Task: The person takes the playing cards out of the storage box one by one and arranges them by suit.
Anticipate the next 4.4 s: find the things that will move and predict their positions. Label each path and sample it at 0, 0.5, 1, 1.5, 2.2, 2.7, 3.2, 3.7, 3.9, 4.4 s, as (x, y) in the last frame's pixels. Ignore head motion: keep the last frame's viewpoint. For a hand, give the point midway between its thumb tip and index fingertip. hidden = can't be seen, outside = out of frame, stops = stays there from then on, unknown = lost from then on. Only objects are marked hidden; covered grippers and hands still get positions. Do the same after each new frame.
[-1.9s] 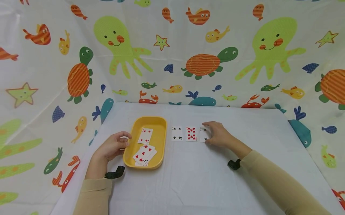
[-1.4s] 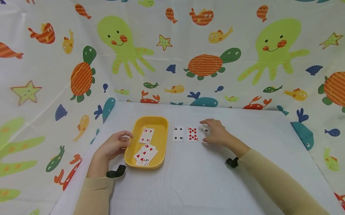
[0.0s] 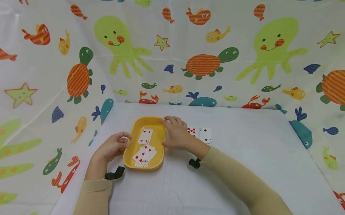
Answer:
right hand: (156, 132) (144, 135) (136, 137) (137, 135) (138, 137) (138, 137) (137, 135) (136, 134) (135, 133) (140, 132)

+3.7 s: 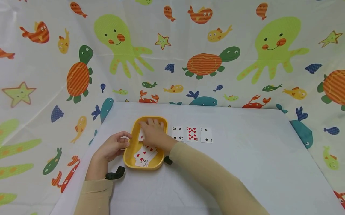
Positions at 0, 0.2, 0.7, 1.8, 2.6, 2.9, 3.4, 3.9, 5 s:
four of diamonds card: (142, 135) (143, 134) (148, 133) (174, 132) (194, 132) (202, 131) (214, 133) (220, 136) (221, 136)
right hand: (136, 133) (136, 133) (141, 132) (166, 131) (188, 131) (196, 131) (208, 133) (215, 135) (216, 134)

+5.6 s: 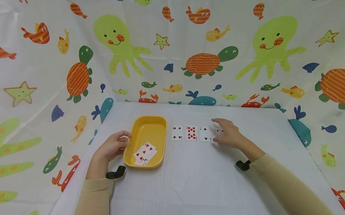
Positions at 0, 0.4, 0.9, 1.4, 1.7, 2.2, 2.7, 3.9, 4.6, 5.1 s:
right hand: (210, 130) (198, 128) (181, 129) (164, 134) (154, 139) (138, 146) (135, 150) (134, 152) (134, 151) (132, 149)

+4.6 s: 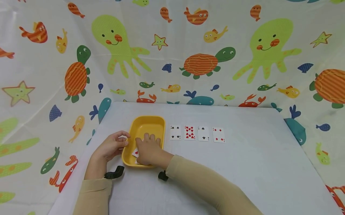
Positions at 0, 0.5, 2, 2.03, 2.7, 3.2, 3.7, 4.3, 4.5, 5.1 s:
five of hearts card: (136, 153) (138, 150) (154, 144) (155, 144) (168, 145) (175, 148) (182, 150) (187, 152) stops
right hand: (133, 151) (130, 149) (147, 144) (148, 144) (161, 144) (170, 147) (178, 149) (183, 152) (184, 152) (186, 152)

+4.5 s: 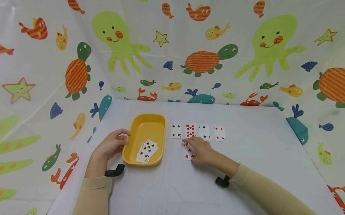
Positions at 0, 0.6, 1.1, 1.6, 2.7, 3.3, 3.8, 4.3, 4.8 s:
right hand: (184, 151) (187, 151) (182, 146) (171, 144) (139, 146) (134, 146) (133, 147) (137, 150) (137, 148)

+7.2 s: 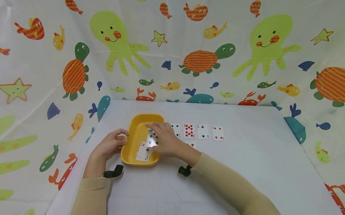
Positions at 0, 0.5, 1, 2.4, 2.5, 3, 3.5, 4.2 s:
eight of spades card: (153, 138) (163, 137) (169, 141) (173, 151) stops
right hand: (145, 137) (155, 136) (163, 139) (166, 147) (166, 147) (164, 142) (153, 141) (136, 146)

